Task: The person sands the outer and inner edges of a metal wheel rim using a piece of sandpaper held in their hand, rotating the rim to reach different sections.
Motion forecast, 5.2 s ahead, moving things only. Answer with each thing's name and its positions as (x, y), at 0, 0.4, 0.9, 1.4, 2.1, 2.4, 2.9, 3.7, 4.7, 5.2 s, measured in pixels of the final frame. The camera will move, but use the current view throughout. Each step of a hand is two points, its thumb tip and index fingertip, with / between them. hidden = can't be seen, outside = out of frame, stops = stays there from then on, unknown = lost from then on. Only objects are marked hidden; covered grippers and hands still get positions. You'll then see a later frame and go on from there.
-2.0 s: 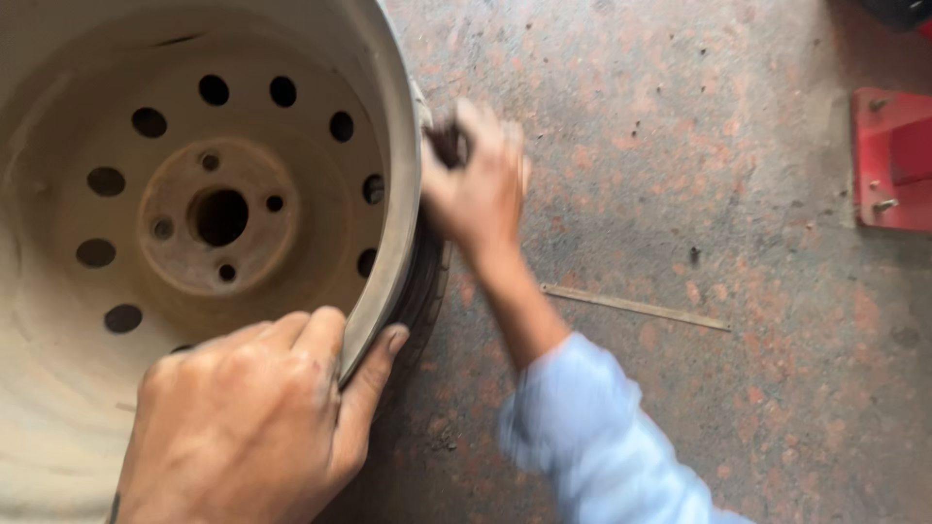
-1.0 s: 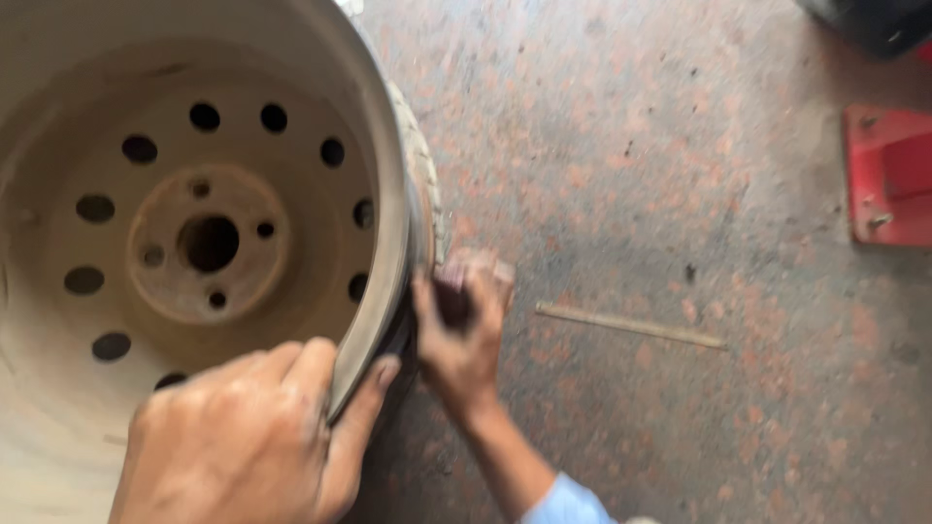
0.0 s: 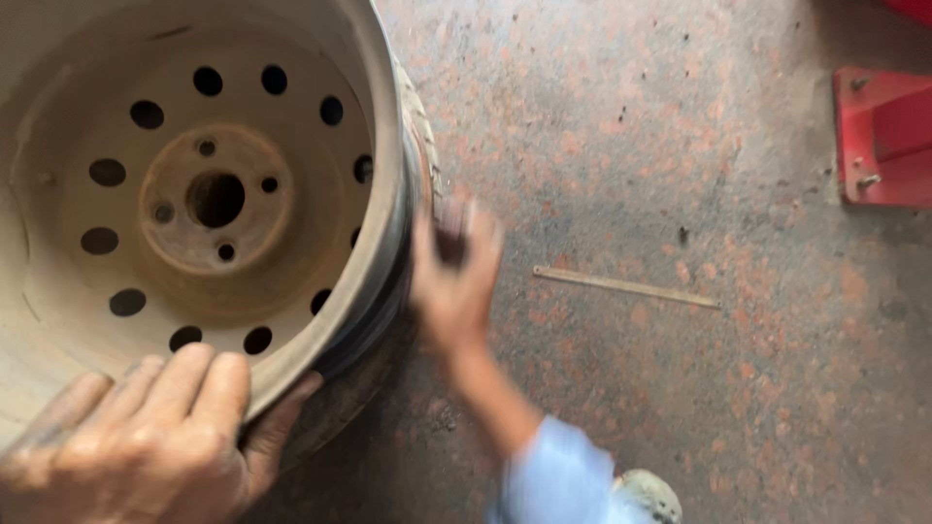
rusty steel wheel rim: (216, 199) (194, 218) (201, 197) (192, 210) (213, 185) (217, 207) (228, 197) (219, 212) (202, 206) (141, 181)
folded maroon sandpaper: (450, 237) (420, 275) (450, 204) (426, 141) (430, 126) (441, 209) (454, 132) (455, 239) (420, 123) (433, 176)
left hand: (291, 395)/(210, 397) (350, 308)/(272, 364) (349, 315)/(272, 375) (351, 335)/(271, 399) (228, 403)/(151, 406) (276, 412)/(206, 418) (274, 405)/(200, 411) (288, 402)/(206, 419) (279, 399)/(213, 412) (268, 342)/(204, 335)
right hand: (414, 221)/(431, 206) (398, 251)/(424, 242) (409, 200)/(420, 173) (401, 151)/(416, 144) (408, 124)/(422, 124) (417, 201)/(432, 199) (417, 130)/(424, 132) (424, 204)/(426, 211) (394, 113)/(404, 113) (425, 187)/(416, 154)

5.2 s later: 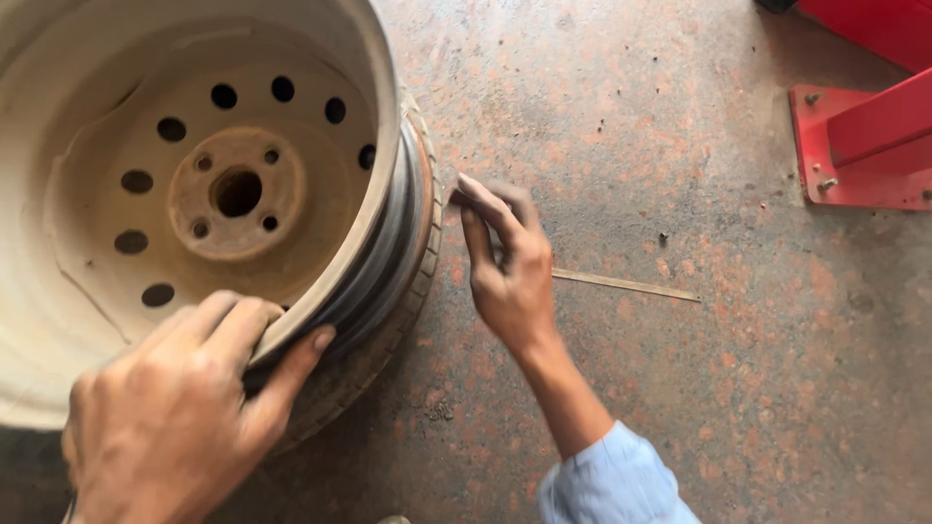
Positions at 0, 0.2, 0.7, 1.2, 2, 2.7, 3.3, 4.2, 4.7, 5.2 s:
rusty steel wheel rim: (234, 192) (253, 191) (283, 208) (293, 211) (291, 208) (286, 217) (284, 208) (286, 208) (282, 211) (278, 219)
folded maroon sandpaper: (475, 211) (445, 217) (471, 225) (488, 235) (476, 279) (468, 281) (472, 242) (480, 262) (462, 283) (463, 281)
left hand: (318, 343)/(263, 330) (335, 337)/(262, 336) (340, 384)/(270, 373) (330, 399)/(269, 392) (323, 388)/(267, 389) (319, 385)/(260, 404) (277, 412)/(228, 397) (338, 416)/(276, 387) (356, 404)/(282, 372) (338, 422)/(267, 391)
right hand: (466, 220)/(462, 190) (445, 249)/(433, 209) (464, 239)/(453, 191) (450, 241)/(458, 206) (465, 277)/(452, 247) (455, 282)/(438, 262) (464, 249)/(453, 219) (474, 250)/(459, 230) (456, 335)/(449, 255) (455, 249)/(462, 251)

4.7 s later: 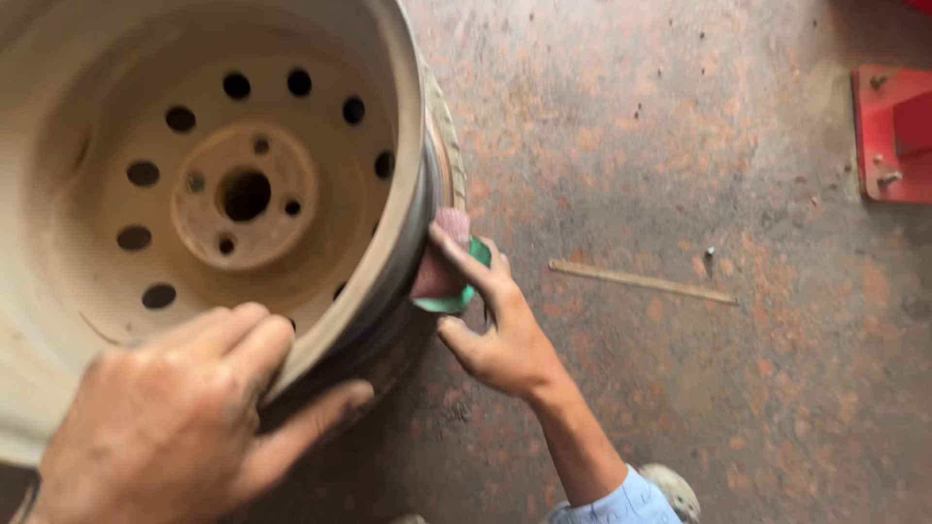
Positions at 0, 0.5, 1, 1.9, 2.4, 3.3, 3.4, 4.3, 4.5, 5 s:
rusty steel wheel rim: (243, 195) (241, 204) (255, 216) (248, 201) (254, 204) (221, 223) (226, 216) (244, 210) (230, 211) (229, 204)
folded maroon sandpaper: (447, 265) (450, 263) (471, 142) (481, 188) (456, 263) (450, 258) (459, 223) (466, 159) (464, 230) (434, 132)
left hand: (337, 399)/(255, 369) (321, 417)/(242, 389) (337, 440)/(269, 403) (312, 425)/(250, 404) (292, 414)/(240, 387) (311, 401)/(252, 400) (316, 407)/(250, 406) (314, 415)/(249, 417) (316, 417)/(247, 415) (322, 397)/(255, 405)
right hand: (443, 321)/(432, 235) (439, 229)/(448, 231) (427, 132)/(457, 150) (448, 179)/(455, 167) (428, 246)/(439, 247) (416, 220)/(431, 213) (422, 216)/(433, 210) (437, 162)/(438, 153) (423, 219)/(433, 210) (415, 138)/(421, 128)

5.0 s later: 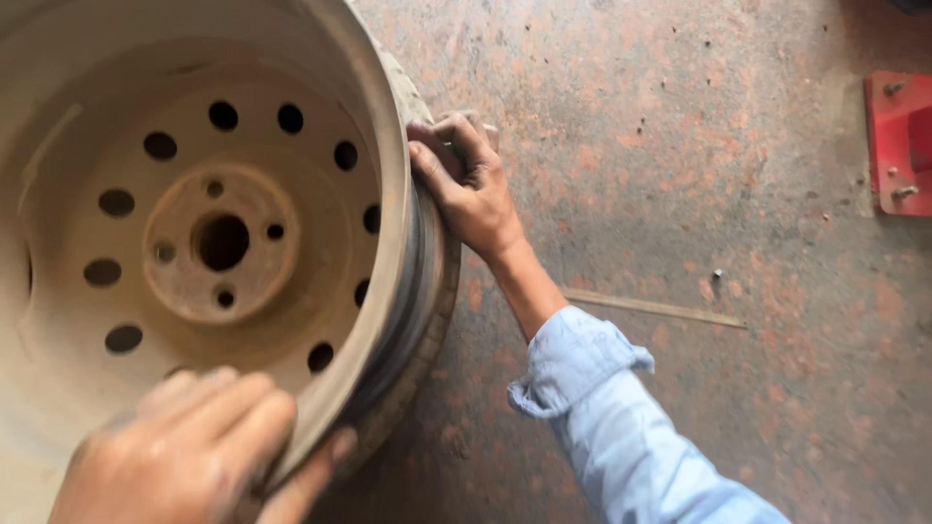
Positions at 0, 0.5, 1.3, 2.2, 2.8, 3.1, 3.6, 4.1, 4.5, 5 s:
rusty steel wheel rim: (220, 242) (237, 244) (255, 260) (229, 241) (229, 250) (260, 263) (235, 261) (219, 253) (227, 256) (236, 251)
folded maroon sandpaper: (441, 150) (466, 297) (487, 316) (459, 136) (468, 282) (492, 312) (484, 220) (454, 176) (473, 263) (489, 287)
left hand: (325, 446)/(253, 459) (261, 454)/(192, 423) (276, 492)/(183, 463) (327, 470)/(235, 488) (236, 485)/(151, 450) (310, 500)/(217, 487) (280, 509)/outside (245, 501)/(151, 486) (214, 504)/(168, 478) (259, 493)/(185, 518)
right hand: (421, 157)/(426, 146) (440, 268)/(458, 258) (459, 289)/(468, 278) (429, 159)/(437, 141) (438, 260)/(453, 236) (464, 290)/(483, 266) (449, 212)/(462, 204) (422, 174)/(453, 159) (441, 254)/(460, 246) (451, 269)/(459, 269)

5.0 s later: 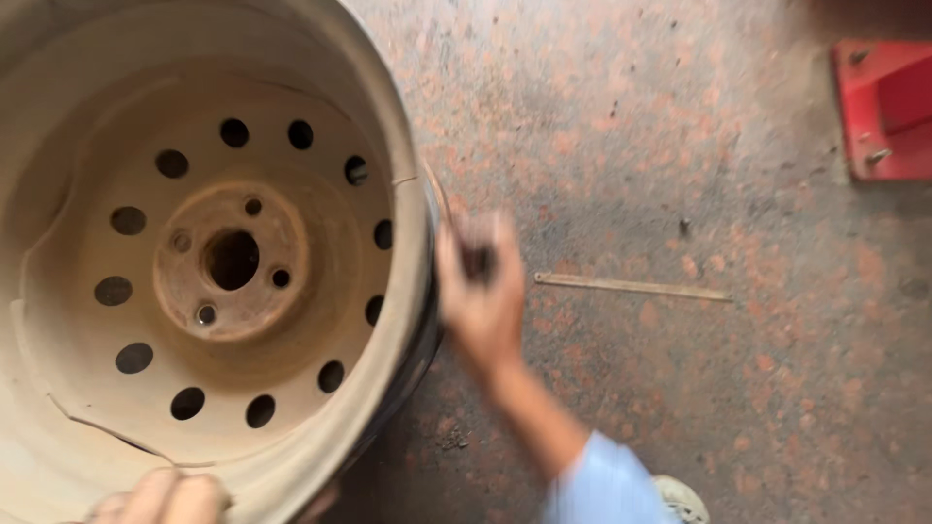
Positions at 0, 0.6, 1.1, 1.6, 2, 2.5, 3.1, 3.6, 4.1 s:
rusty steel wheel rim: (229, 259) (231, 291) (206, 269) (239, 260) (233, 253) (204, 272) (206, 264) (203, 263) (197, 257)
folded maroon sandpaper: (476, 255) (453, 252) (446, 289) (442, 161) (441, 148) (433, 276) (401, 123) (441, 299) (378, 109)
left hand: (284, 488)/(216, 518) (313, 441)/(238, 483) (324, 435)/(244, 481) (306, 478)/(224, 481) (300, 451)/(230, 465) (306, 422)/(239, 462) (311, 429)/(243, 466) (307, 428)/(239, 463) (313, 438)/(239, 478)
right hand: (438, 242)/(446, 242) (427, 242)/(438, 232) (416, 266)/(425, 266) (424, 162)/(445, 166) (414, 148)/(432, 147) (412, 240)/(418, 217) (366, 132)/(377, 118) (415, 248)/(427, 222) (351, 120)/(373, 115)

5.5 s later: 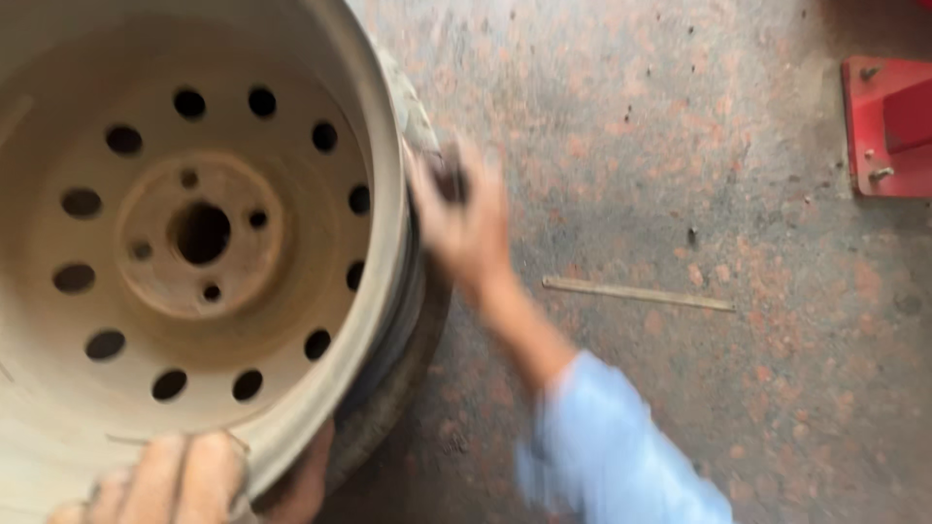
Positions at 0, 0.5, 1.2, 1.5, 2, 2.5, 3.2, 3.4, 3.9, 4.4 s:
rusty steel wheel rim: (200, 233) (241, 212) (231, 217) (244, 229) (228, 212) (215, 217) (218, 207) (222, 193) (201, 265) (212, 248)
folded maroon sandpaper: (447, 175) (460, 134) (454, 132) (476, 176) (450, 134) (456, 215) (553, 277) (548, 231) (473, 195) (463, 292)
left hand: (301, 424)/(222, 469) (280, 446)/(227, 460) (317, 392)/(252, 435) (343, 412)/(287, 448) (342, 386)/(286, 438) (339, 373)/(272, 415) (304, 385)/(225, 394) (306, 368)/(207, 400) (312, 418)/(314, 354) (331, 424)/(348, 342)
right hand: (418, 168)/(426, 160) (438, 142)/(452, 139) (422, 145)/(438, 154) (436, 162)/(445, 153) (425, 154)/(435, 132) (421, 176)/(440, 155) (572, 246)/(559, 237) (537, 241)/(532, 195) (480, 226)/(459, 171) (474, 292)/(434, 258)

